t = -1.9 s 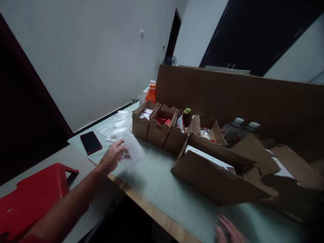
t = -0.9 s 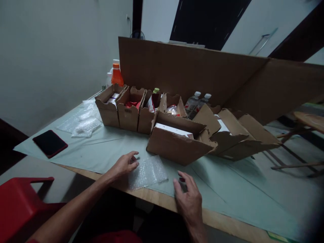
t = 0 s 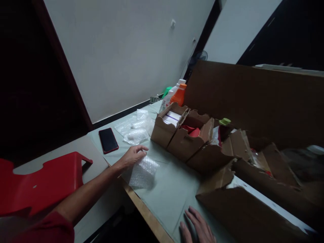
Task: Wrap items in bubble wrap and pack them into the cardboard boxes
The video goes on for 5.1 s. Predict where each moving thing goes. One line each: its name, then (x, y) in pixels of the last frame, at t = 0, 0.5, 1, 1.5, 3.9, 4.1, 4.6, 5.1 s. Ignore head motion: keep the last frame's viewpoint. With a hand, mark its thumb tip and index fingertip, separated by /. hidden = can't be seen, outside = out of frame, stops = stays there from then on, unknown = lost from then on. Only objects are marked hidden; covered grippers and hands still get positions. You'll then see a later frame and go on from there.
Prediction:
short bubble wrap sheet: (143, 172) (149, 158) (149, 158) (149, 158) (141, 138) (138, 138) stops
long bubble wrap strip: (141, 124) (139, 124) (136, 122) outside outside outside outside outside
cardboard box with white carton: (263, 206) (263, 206) (263, 206) (263, 206) (263, 206) (263, 206) (263, 206) (252, 210)
left hand: (148, 153)/(149, 151) (133, 125)/(136, 122) (133, 114)/(133, 116) (203, 211)/(197, 200) (145, 143)/(148, 136) (171, 196)/(168, 186) (183, 199)/(183, 190) (204, 201)/(205, 185)

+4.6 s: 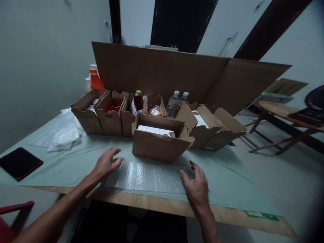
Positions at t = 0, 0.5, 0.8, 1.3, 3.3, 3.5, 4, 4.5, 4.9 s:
long bubble wrap strip: (149, 178) (150, 175) (150, 175) (147, 176) (105, 188) (105, 174) (110, 167) (107, 166) (108, 168)
cardboard box with white carton: (160, 140) (155, 136) stops
left hand: (121, 157)/(121, 151) (133, 149)/(133, 139) (129, 154)/(126, 139) (124, 185)/(128, 169) (92, 179)/(108, 170) (83, 215)/(100, 188) (101, 185)/(105, 168) (100, 184)/(105, 171) (98, 188)/(105, 179)
right hand: (181, 168)/(187, 160) (167, 149)/(169, 144) (177, 155)/(180, 148) (170, 183)/(171, 171) unknown

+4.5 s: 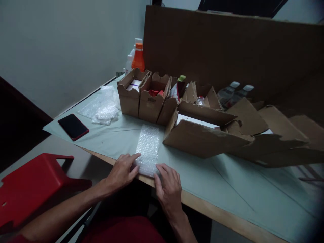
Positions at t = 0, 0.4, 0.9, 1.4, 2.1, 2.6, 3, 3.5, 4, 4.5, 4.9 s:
long bubble wrap strip: (147, 153) (148, 155) (147, 152) (148, 152) (152, 159) (155, 173) (168, 174) (273, 126) (231, 129) (221, 130) (232, 135)
left hand: (136, 166)/(140, 156) (136, 170)/(143, 164) (138, 168)/(142, 159) (139, 163)/(143, 153) (140, 163)/(141, 158) (154, 175)/(154, 170) (165, 177)/(166, 174) (164, 138)/(166, 132) (164, 140)/(168, 136) (164, 140)/(168, 135) (167, 141)/(166, 130)
right hand: (157, 174)/(153, 166) (153, 171)/(148, 166) (152, 170)/(148, 164) (153, 167)/(150, 160) (156, 162)/(154, 157) (162, 179)/(159, 167) (173, 181)/(169, 174) (286, 131)/(282, 121) (240, 129)/(234, 128) (232, 133)/(225, 134) (262, 156)/(257, 149)

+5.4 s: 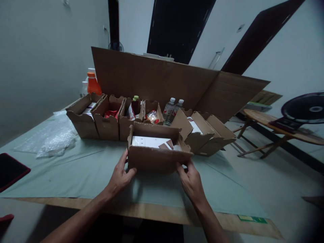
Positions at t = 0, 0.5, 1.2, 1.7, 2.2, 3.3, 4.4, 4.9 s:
cardboard box with white carton: (157, 150) (175, 138) (161, 165) (167, 166) (186, 155) (172, 125) stops
cardboard box with snack packets: (152, 114) (152, 114) (152, 114) (152, 114) (152, 114) (152, 114) (152, 127) (167, 170)
left hand: (133, 167)/(129, 149) (142, 159)/(136, 135) (133, 175)/(132, 156) (135, 179)/(134, 161) (169, 171)/(166, 157) (164, 165)/(163, 156) (147, 164)/(148, 156) (131, 171)/(127, 155)
right hand: (176, 163)/(175, 159) (190, 155)/(194, 149) (182, 193)/(189, 177) (187, 190)/(193, 159) (187, 185)/(196, 176) (167, 156)/(169, 152) (157, 135)/(154, 136) (196, 199)/(190, 199)

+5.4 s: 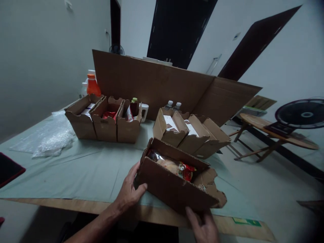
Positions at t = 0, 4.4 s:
short bubble wrap sheet: (54, 142) (113, 178)
cardboard box with snack packets: (177, 179) (171, 150)
left hand: (144, 182)/(142, 161) (114, 197)/(122, 183)

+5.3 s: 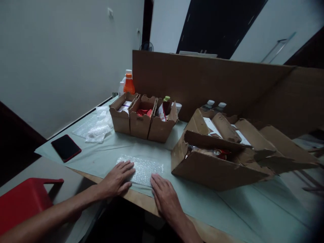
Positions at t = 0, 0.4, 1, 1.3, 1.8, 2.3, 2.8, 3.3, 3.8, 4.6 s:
short bubble wrap sheet: (141, 171) (149, 181) (150, 177) (154, 182) (151, 184) (157, 176) (157, 173) (155, 172) (154, 172) (151, 172)
left hand: (131, 181)/(138, 170) (126, 175)/(132, 173) (149, 192)/(153, 170) (136, 181)/(140, 167) (135, 164)/(139, 161) (153, 177)/(163, 165) (147, 181)/(152, 170) (146, 181)/(151, 169) (147, 178)/(153, 174) (145, 172)/(147, 164)
right hand: (153, 186)/(146, 176) (172, 181)/(167, 176) (151, 187)/(151, 170) (177, 199)/(175, 184) (169, 188)/(168, 187) (160, 203)/(158, 191) (168, 205)/(165, 191) (161, 192)/(156, 183) (164, 182)/(159, 178) (158, 180)/(154, 174)

